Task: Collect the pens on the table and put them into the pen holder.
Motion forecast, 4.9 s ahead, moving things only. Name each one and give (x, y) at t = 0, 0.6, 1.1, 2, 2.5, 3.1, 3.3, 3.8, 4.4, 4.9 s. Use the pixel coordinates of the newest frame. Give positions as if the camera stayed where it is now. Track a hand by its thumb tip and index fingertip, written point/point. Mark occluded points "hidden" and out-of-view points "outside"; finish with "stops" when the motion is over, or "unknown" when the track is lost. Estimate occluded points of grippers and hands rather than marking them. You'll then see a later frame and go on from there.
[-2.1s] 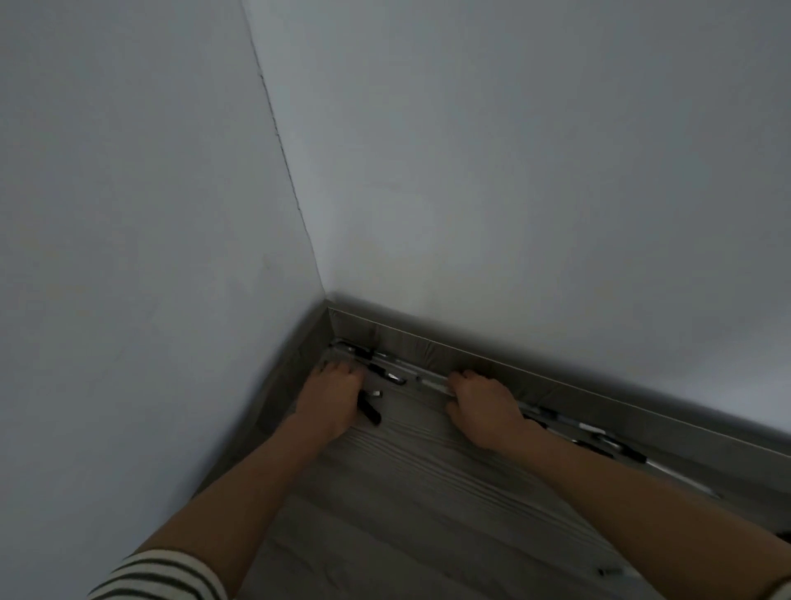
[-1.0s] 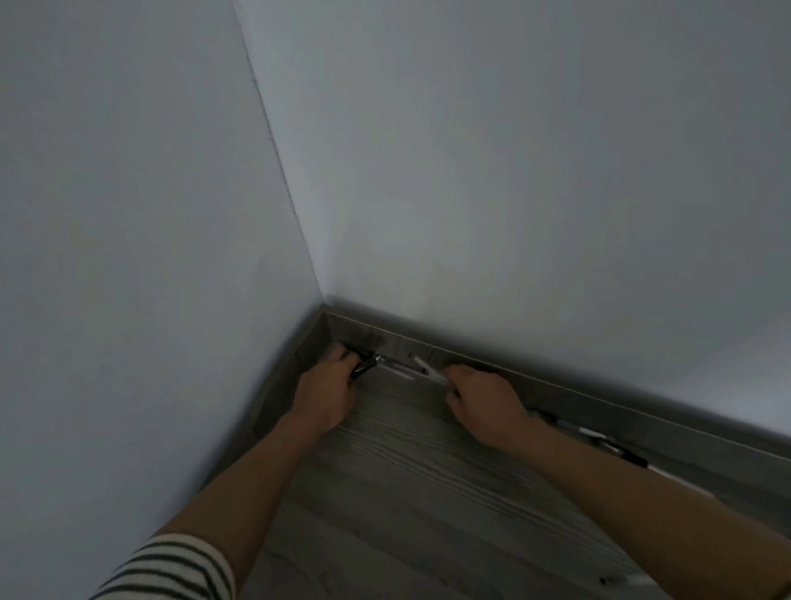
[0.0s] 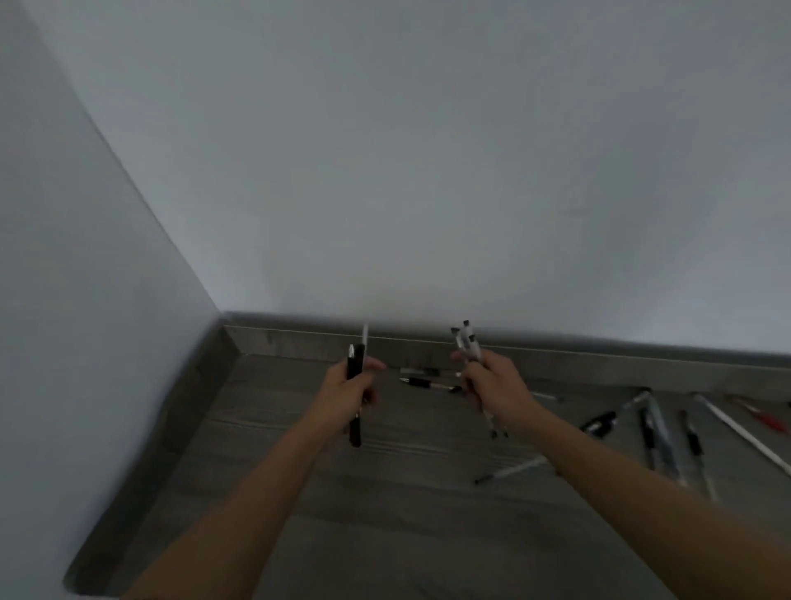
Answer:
bunch of black pens: (356, 384) (530, 449) (631, 383) outside outside outside stops
bunch of clear gel pens: (475, 369) (666, 453) outside outside outside outside stops
bunch of black-grip pens: (428, 380) (428, 380) (428, 380) (428, 380) (428, 380) (428, 380) (428, 380) (428, 380) (441, 404) (444, 384)
bunch of black-grip pens: hidden (509, 387) (509, 387) (509, 387) (509, 387) (509, 387) (509, 387) (509, 387) (508, 398) (509, 451)
left hand: (367, 378)/(379, 374) (557, 455)/(557, 479) (668, 391)/(660, 414) outside outside outside outside (486, 400)/(483, 398) (443, 402)/(439, 388) (433, 384)/(435, 377)
right hand: (463, 366)/(452, 364) (643, 450)/(662, 487) outside outside outside outside outside (625, 402)/(615, 391) (533, 411)/(524, 395) (523, 464)/(516, 445)

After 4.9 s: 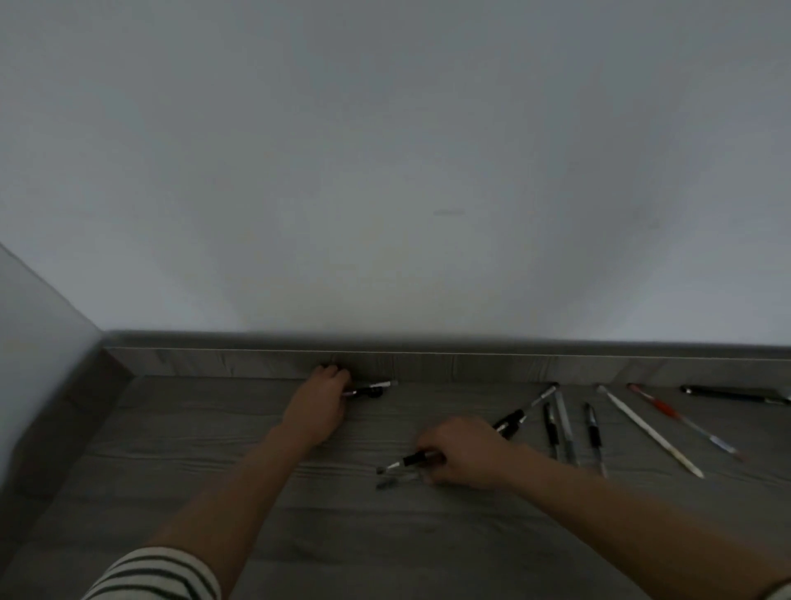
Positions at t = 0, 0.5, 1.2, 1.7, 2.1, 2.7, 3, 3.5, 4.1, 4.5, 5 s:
bunch of black-grip pens: (358, 392) (408, 380) (497, 401) (559, 399) (608, 407) (665, 407) (778, 379) outside outside outside outside
bunch of black-grip pens: (418, 460) (539, 390) (587, 433) (675, 438) (721, 435) outside outside outside outside stops
left hand: (340, 396)/(343, 388) (401, 398)/(398, 398) (497, 435)/(488, 429) (588, 422)/(594, 427) (638, 425)/(607, 430) (693, 430)/(657, 426) outside outside outside outside outside
right hand: (425, 476)/(422, 455) (539, 404)/(539, 406) (576, 439)/(586, 455) (671, 439)/(666, 437) (724, 444)/(723, 450) outside outside outside outside outside outside

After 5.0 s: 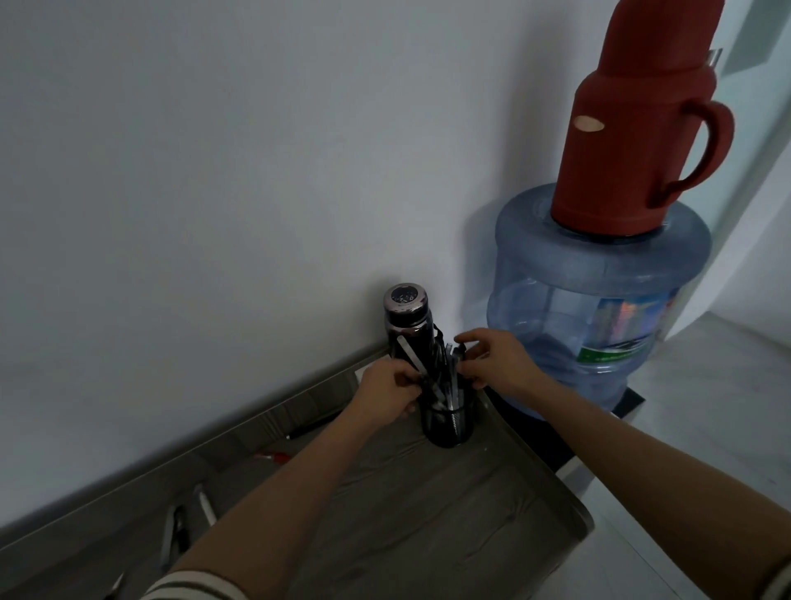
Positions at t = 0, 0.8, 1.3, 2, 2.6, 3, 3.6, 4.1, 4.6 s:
bunch of black-grip pens: (423, 371) (434, 391) (434, 391) (434, 391) (434, 391) (434, 391) (434, 391) (434, 391) hidden
bunch of black pens: outside outside outside outside outside (128, 567) (186, 528) (292, 425) (352, 422)
bunch of red and white pens: (241, 482) (241, 482) (241, 482) (241, 482) (193, 500) (232, 503) (285, 456) (372, 442) (439, 401)
left hand: (413, 392)/(418, 384) (380, 367)/(384, 365) (304, 413)/(311, 410) outside outside (130, 583)/outside (189, 544)/(170, 553) (277, 442)/(285, 428) (340, 437)/(336, 424)
right hand: (458, 370)/(456, 345) (427, 328)/(431, 316) (400, 343)/(402, 342) (147, 549)/(157, 536) (197, 500)/(200, 514) (228, 516)/(247, 513) (292, 466)/(304, 458) (372, 463)/(384, 456) (426, 429)/(438, 443)

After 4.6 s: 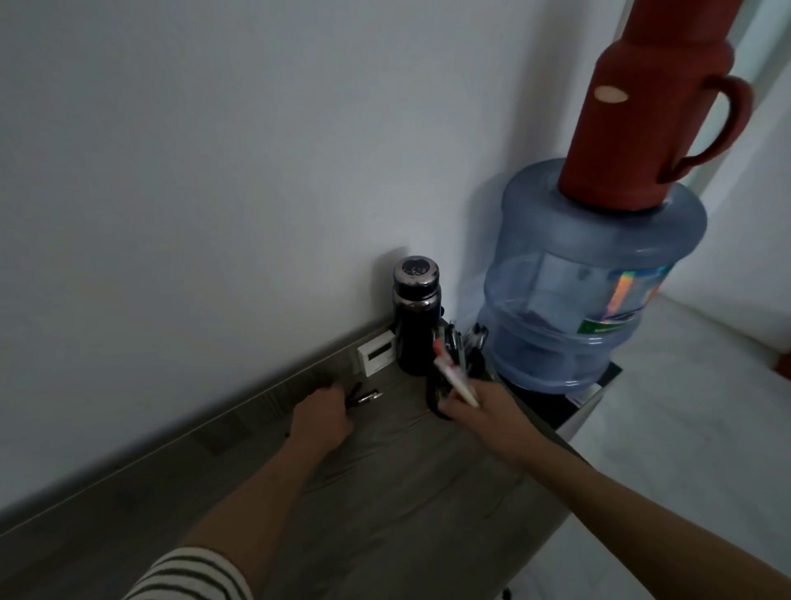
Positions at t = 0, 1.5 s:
bunch of black pens: (356, 400) (422, 313)
left hand: (346, 415)/(340, 402) (439, 308)/(440, 312)
right hand: (443, 403)/(456, 416) (495, 351)/(502, 361)

